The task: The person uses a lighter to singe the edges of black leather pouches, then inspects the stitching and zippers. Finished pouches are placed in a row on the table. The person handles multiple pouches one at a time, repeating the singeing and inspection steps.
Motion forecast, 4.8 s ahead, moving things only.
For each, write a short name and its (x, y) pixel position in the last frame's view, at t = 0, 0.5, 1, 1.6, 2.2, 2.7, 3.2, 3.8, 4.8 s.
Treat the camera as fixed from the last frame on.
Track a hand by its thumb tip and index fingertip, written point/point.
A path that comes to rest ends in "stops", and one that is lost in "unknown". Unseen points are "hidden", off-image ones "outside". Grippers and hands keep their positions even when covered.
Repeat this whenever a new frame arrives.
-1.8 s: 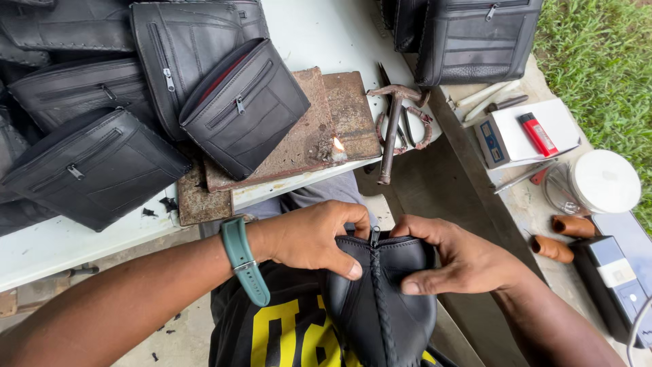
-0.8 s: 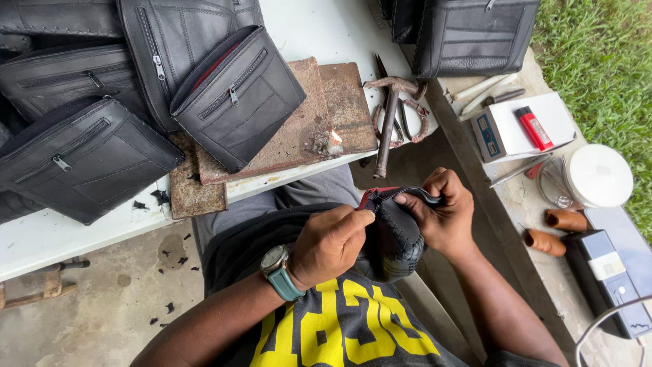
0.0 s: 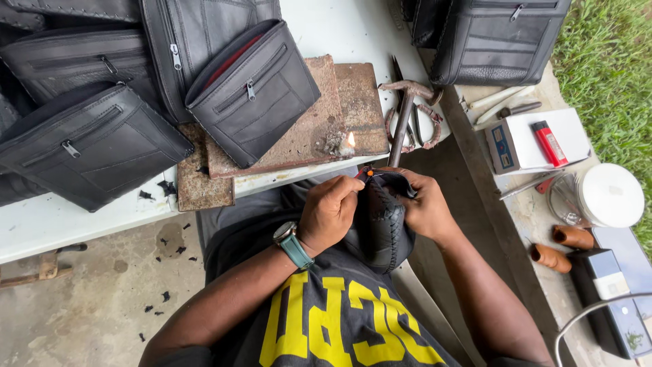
black leather zippered pouch: (385, 221) (381, 204) (381, 200) (379, 204) (384, 205) (383, 205) (382, 206) stops
left hand: (353, 190)/(359, 185) (349, 166)/(352, 166) (349, 163)/(350, 162) (344, 170)/(344, 167) (349, 165)/(352, 163) (350, 163)/(352, 161) (345, 168)/(350, 164) (341, 170)/(346, 165) (343, 168)/(345, 165)
right hand: (386, 193)/(379, 176) (385, 178)/(384, 155) (384, 171)/(382, 150) (374, 177)/(372, 156) (384, 173)/(383, 153) (387, 170)/(386, 151) (385, 174)/(382, 155) (380, 177)/(376, 159) (387, 179)/(376, 158)

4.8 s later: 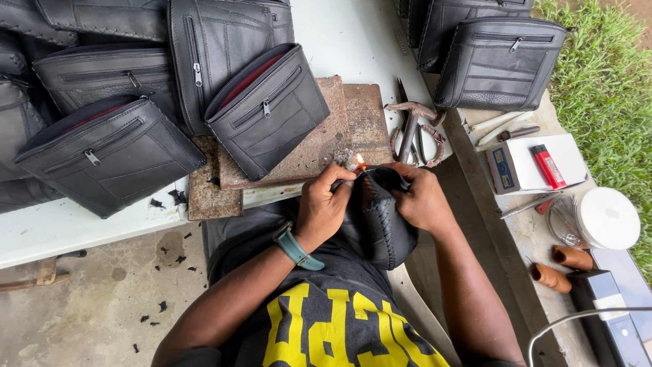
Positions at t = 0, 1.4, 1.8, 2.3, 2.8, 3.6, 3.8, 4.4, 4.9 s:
black leather zippered pouch: (383, 219) (447, 276) (460, 283) (429, 252) (421, 250) (417, 248) (404, 242) (405, 239) (402, 230)
left hand: (351, 180)/(353, 177) (402, 238)/(416, 215) (420, 249)/(432, 249) (442, 252)/(429, 249) (402, 218)/(410, 206) (410, 260)/(404, 204) (398, 234)/(388, 222) (394, 214)/(375, 221) (385, 204)/(373, 209)
right hand: (391, 192)/(381, 171) (458, 253)/(447, 234) (462, 228)/(438, 229) (454, 261)/(444, 221) (440, 250)/(430, 214) (437, 244)/(428, 214) (417, 230)/(411, 207) (406, 196)/(404, 185) (421, 185)/(423, 160)

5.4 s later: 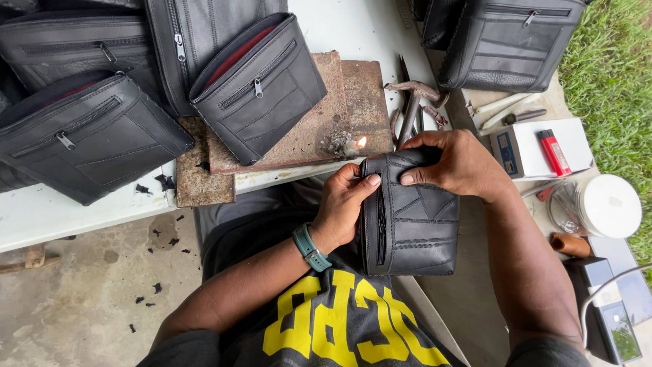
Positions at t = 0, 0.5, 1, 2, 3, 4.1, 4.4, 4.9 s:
black leather zippered pouch: (410, 212) (406, 202) (406, 201) (412, 219) (406, 221) (379, 216) (382, 203) (383, 194)
left hand: (376, 177)/(378, 174) (373, 170)/(375, 163) (374, 169)/(377, 163) (388, 232)/(404, 219) (389, 220)/(384, 209) (368, 200)/(361, 191) (366, 179)/(359, 181) (366, 168)/(359, 168)
right hand: (404, 185)/(404, 152) (398, 175)/(397, 142) (398, 173)/(397, 141) (433, 227)/(414, 201) (418, 230)/(422, 202) (392, 205)/(415, 201) (390, 184)/(410, 180) (395, 168)/(410, 161)

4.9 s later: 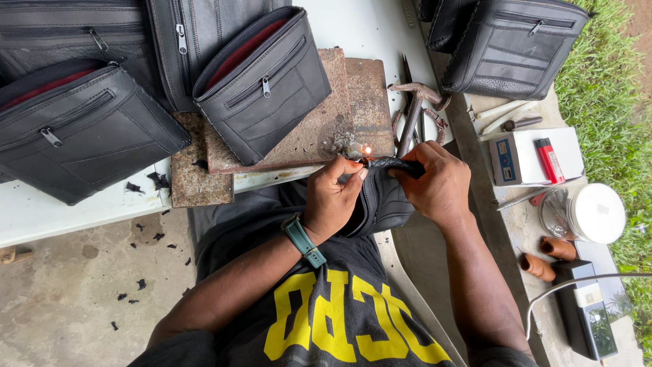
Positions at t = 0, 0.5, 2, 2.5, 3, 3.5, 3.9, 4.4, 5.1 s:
black leather zippered pouch: (381, 196) (381, 194) (442, 209) (457, 221) (441, 204) (424, 234) (423, 242) (414, 242) (416, 244)
left hand: (364, 170)/(358, 169) (364, 169)/(358, 168) (393, 210)/(392, 158) (375, 167)/(394, 175) (405, 214)/(401, 191) (388, 208)/(387, 202) (392, 211)/(375, 172) (398, 211)/(384, 200) (396, 218)/(376, 197)
right hand: (393, 170)/(409, 163) (391, 170)/(408, 163) (538, 232)/(502, 157) (491, 270)/(488, 208) (475, 229)/(465, 182) (451, 240)/(447, 184) (444, 241)/(437, 189) (434, 238)/(425, 194) (432, 241)/(428, 187)

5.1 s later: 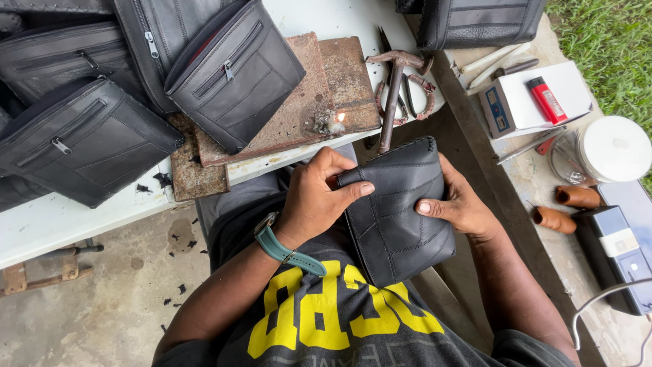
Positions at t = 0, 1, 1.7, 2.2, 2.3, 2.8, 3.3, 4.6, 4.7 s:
black leather zippered pouch: (399, 211) (383, 210) (374, 209) (374, 210) (374, 209) (373, 194) (378, 169) (374, 176) (374, 178)
left hand: (370, 186)/(350, 169) (341, 190)/(333, 173) (341, 195)/(330, 169) (350, 194)/(338, 152) (349, 189)/(343, 163) (347, 169)/(333, 156) (350, 147)/(339, 142) (348, 160)/(333, 144) (349, 163)/(339, 145)
right hand: (418, 207)/(413, 154) (412, 204)/(407, 172) (395, 196)/(391, 167) (397, 201)/(392, 166) (398, 200)/(392, 166) (390, 176)/(392, 148) (385, 140)/(390, 119) (389, 152)/(392, 130) (389, 156)/(392, 132)

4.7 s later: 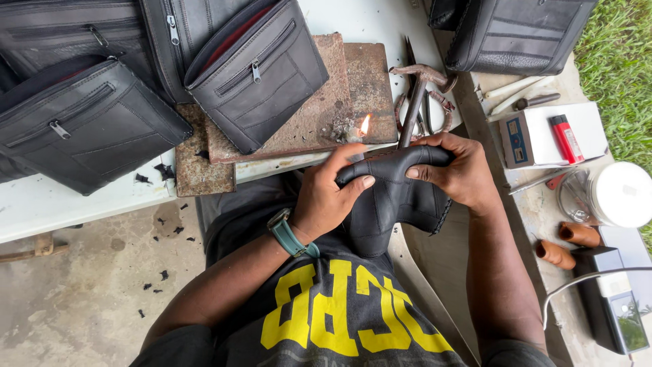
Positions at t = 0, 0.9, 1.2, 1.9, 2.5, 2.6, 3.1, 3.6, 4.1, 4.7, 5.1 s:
black leather zippered pouch: (392, 196) (394, 211) (386, 213) (398, 209) (393, 207) (391, 203) (382, 208) (449, 285) (443, 201) (424, 191) (426, 186)
left hand: (371, 179)/(363, 159) (372, 205)/(358, 187) (362, 199)/(356, 182) (382, 190)/(367, 181) (371, 185)/(360, 149) (382, 196)/(378, 153) (371, 189)/(360, 167) (381, 249)/(382, 223) (379, 196)/(390, 154) (374, 186)/(381, 164) (359, 184)/(368, 162)
right hand: (409, 173)/(413, 149) (411, 191)/(417, 157) (396, 181)/(406, 166) (413, 172)/(422, 147) (425, 198)/(426, 165) (421, 193)/(421, 166) (407, 184)/(409, 184) (472, 256)/(428, 164) (485, 202)/(483, 159) (463, 198)/(468, 156) (471, 204)/(484, 150)

